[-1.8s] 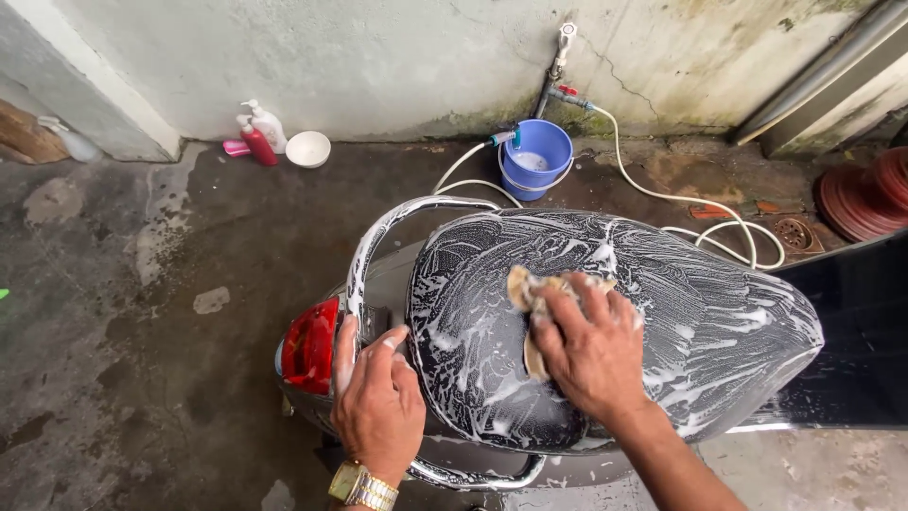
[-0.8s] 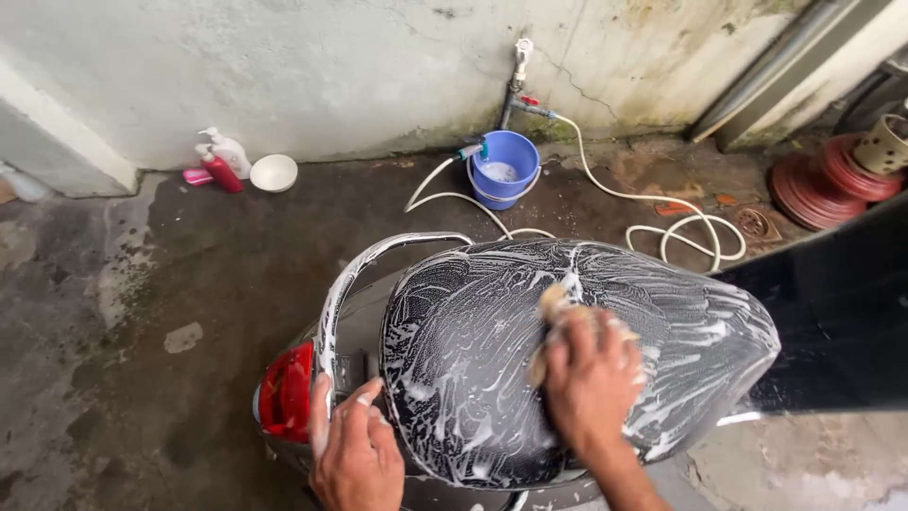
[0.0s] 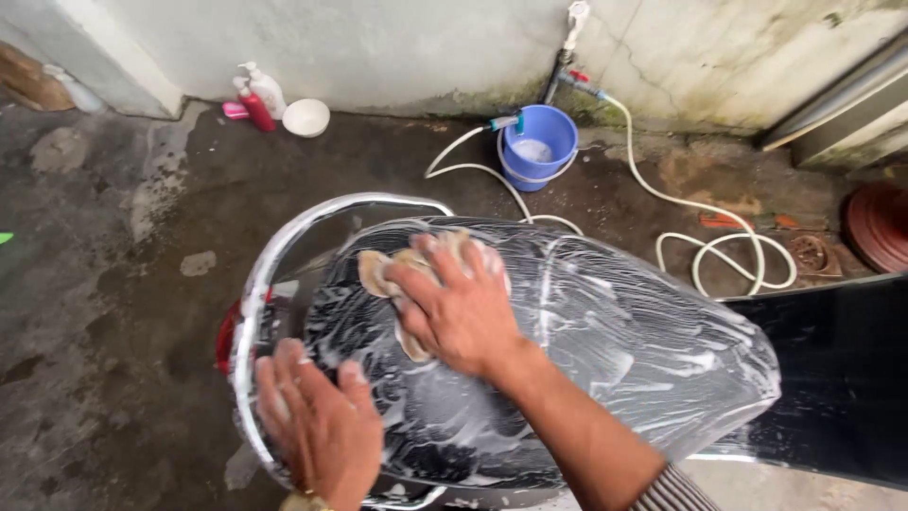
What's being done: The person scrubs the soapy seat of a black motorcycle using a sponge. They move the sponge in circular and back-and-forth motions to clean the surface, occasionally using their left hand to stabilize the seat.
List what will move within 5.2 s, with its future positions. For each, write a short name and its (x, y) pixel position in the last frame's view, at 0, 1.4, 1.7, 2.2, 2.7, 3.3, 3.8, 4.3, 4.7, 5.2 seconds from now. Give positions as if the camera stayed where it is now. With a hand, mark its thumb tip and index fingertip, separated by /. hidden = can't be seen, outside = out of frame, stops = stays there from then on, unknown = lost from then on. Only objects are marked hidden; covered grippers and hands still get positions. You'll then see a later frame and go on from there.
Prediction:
beige soapy sponge cloth: (414, 284) (448, 228) (693, 280) (548, 206) (416, 234) (614, 243) (565, 256) (539, 282) (492, 274) (546, 259)
left hand: (354, 362)/(294, 340) (370, 339)/(328, 306) (363, 330)/(324, 300) (364, 332)/(325, 303) (359, 334)/(321, 304) (359, 331)/(324, 302) (363, 334)/(325, 304) (368, 336)/(331, 304) (365, 336)/(327, 305) (354, 332)/(321, 302)
right hand: (428, 296)/(414, 255) (457, 248)/(449, 218) (676, 288)/(696, 278) (548, 216)/(545, 209) (430, 250)/(423, 214) (612, 249)/(622, 253) (567, 267)/(575, 255) (534, 284)/(534, 262) (494, 286)/(501, 258) (544, 271)/(549, 250)

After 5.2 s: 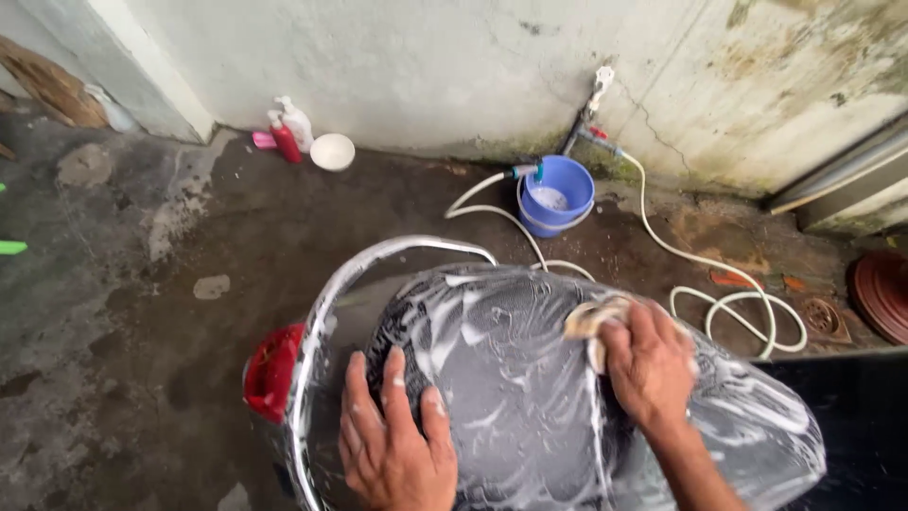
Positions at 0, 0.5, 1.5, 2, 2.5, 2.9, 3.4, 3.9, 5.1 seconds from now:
beige soapy sponge cloth: (603, 324) (549, 379) (607, 400) (579, 454) (593, 414) (626, 425) (681, 398) (650, 417) (676, 408)
left hand: (427, 390)/(395, 356) (425, 393)/(398, 357) (460, 416)/(462, 364) (555, 458)/(565, 404) (512, 451)/(508, 403) (507, 446)/(481, 394) stops
right hand: (603, 336)/(603, 315) (555, 379)/(554, 343) (594, 409)/(598, 380) (570, 471)/(595, 400) (551, 445)/(566, 382) (634, 436)/(616, 391) (651, 415)/(657, 359) (642, 426)/(643, 377) (662, 416)/(650, 372)

